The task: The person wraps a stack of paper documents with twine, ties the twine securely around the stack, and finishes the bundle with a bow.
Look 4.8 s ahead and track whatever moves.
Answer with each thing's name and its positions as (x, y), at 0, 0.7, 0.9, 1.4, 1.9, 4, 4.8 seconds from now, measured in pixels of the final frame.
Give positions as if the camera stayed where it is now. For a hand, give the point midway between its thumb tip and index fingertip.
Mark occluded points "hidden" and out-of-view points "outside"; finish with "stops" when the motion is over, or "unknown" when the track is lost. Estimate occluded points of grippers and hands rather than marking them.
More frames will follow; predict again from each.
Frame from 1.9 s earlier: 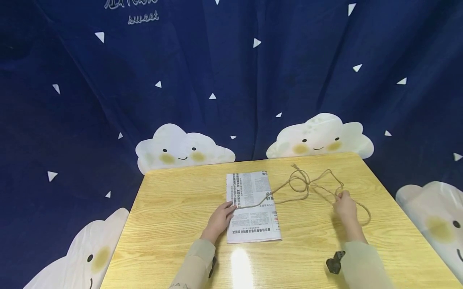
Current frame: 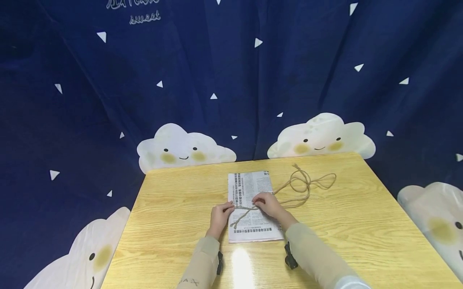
brown twine: (284, 199) (282, 201) (281, 201) (281, 203) (281, 203) (277, 209) (274, 209)
left hand: (236, 206) (246, 218) (245, 219) (245, 218) (244, 219) (218, 211) (237, 216)
right hand: (257, 202) (312, 179) (311, 182) (312, 188) (312, 199) unknown

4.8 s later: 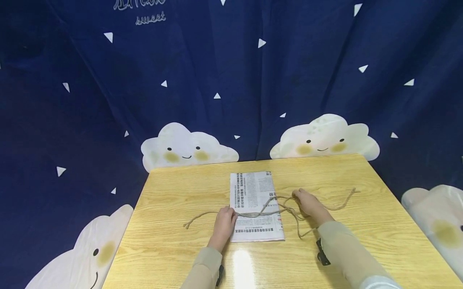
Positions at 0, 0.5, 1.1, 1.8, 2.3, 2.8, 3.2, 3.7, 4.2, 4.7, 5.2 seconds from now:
brown twine: (276, 210) (272, 210) (268, 212) (268, 213) (266, 212) stops
left hand: (238, 215) (222, 211) (212, 208) (242, 217) (226, 206) (214, 210) (229, 209) stops
right hand: (296, 198) (308, 198) (318, 199) (289, 205) (296, 206) (297, 206) (291, 206) (282, 230) (276, 225) (281, 212) (288, 209)

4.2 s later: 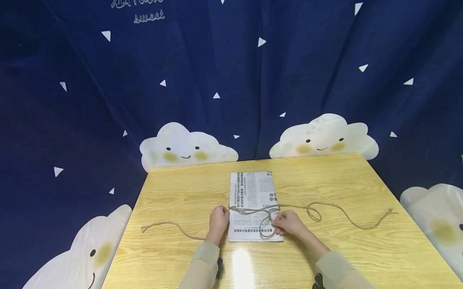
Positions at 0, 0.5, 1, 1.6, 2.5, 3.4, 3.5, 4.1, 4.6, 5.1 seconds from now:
left hand: (230, 213) (229, 212) (227, 211) (212, 212) (228, 212) (211, 209) (223, 209) (237, 216) (252, 234) (246, 232)
right hand: (276, 225) (281, 212) (288, 209) (292, 208) (289, 206) (291, 205) (290, 205) (284, 192) (275, 190) (276, 194)

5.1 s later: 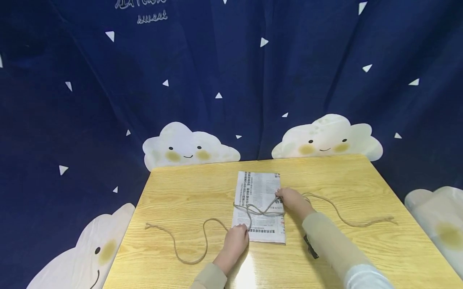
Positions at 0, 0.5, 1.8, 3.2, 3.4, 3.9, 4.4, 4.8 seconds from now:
folded newspaper stack: (259, 207) (261, 209) (263, 213) (261, 209) (261, 210) (262, 211) (263, 216) (263, 216)
left hand: (248, 232) (238, 219) (231, 220) (230, 207) (231, 210) (227, 211) (227, 214) (231, 221)
right hand: (278, 195) (288, 214) (294, 203) (295, 209) (298, 208) (300, 211) stops

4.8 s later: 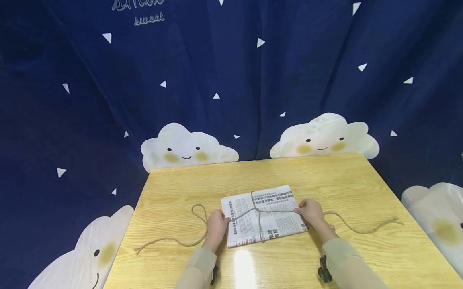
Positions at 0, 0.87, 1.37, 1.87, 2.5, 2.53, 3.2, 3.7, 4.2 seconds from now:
folded newspaper stack: (262, 215) (262, 215) (264, 215) (265, 213) (261, 198) (261, 198) (261, 213) stops
brown twine: (258, 210) (258, 211) (260, 211) (260, 209) (258, 198) (258, 198) (259, 213) stops
left hand: (230, 220) (227, 221) (228, 219) (228, 216) (222, 196) (222, 196) (225, 211) stops
right hand: (299, 210) (300, 211) (300, 207) (302, 206) (303, 197) (303, 196) unknown

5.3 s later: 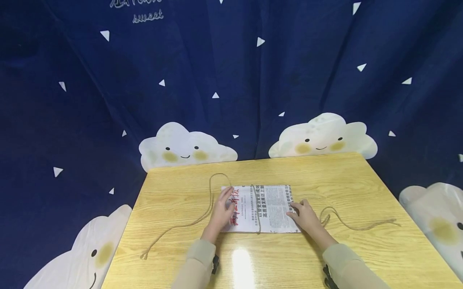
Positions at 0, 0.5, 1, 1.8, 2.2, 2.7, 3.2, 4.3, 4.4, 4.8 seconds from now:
brown twine: (258, 209) (257, 209) (258, 209) (252, 206) (252, 207) (256, 202) (273, 201) (292, 207) stops
left hand: (234, 196) (246, 213) (237, 213) stops
right hand: (291, 208) (291, 208) (291, 207) (244, 205) (249, 208) (260, 196) (298, 194) (338, 203) (360, 205) (389, 234)

